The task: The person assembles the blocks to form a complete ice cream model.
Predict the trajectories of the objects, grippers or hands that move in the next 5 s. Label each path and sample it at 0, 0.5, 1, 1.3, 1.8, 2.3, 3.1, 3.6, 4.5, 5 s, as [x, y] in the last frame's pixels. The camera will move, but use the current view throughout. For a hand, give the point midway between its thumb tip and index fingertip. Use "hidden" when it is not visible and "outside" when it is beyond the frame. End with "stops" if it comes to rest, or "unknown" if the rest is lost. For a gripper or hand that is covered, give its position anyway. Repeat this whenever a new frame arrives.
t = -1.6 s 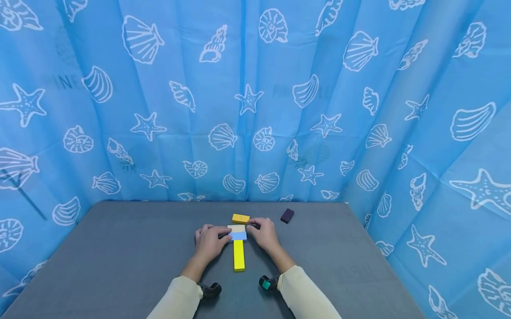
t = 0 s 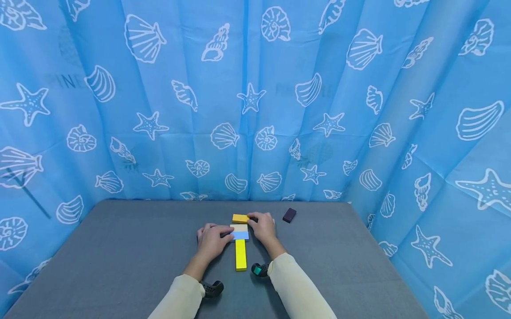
right hand: [252, 218] [252, 219] [250, 219] [250, 220] [250, 220] [251, 220] [261, 218] [280, 220] [299, 215] [296, 215]

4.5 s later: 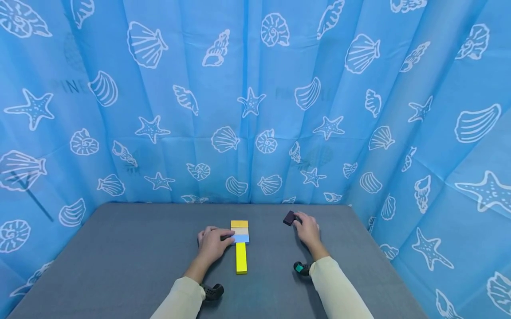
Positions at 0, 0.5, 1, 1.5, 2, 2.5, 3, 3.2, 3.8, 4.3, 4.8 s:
dark purple rectangular block: [290, 218] [288, 218] [282, 219] [278, 219] [274, 219] [269, 220] [262, 219] [260, 218] [253, 216] [246, 217] [242, 217]
right hand: [300, 217] [296, 217] [290, 218] [285, 218] [281, 219] [276, 219] [270, 218] [268, 218] [261, 216] [256, 217] [252, 218]

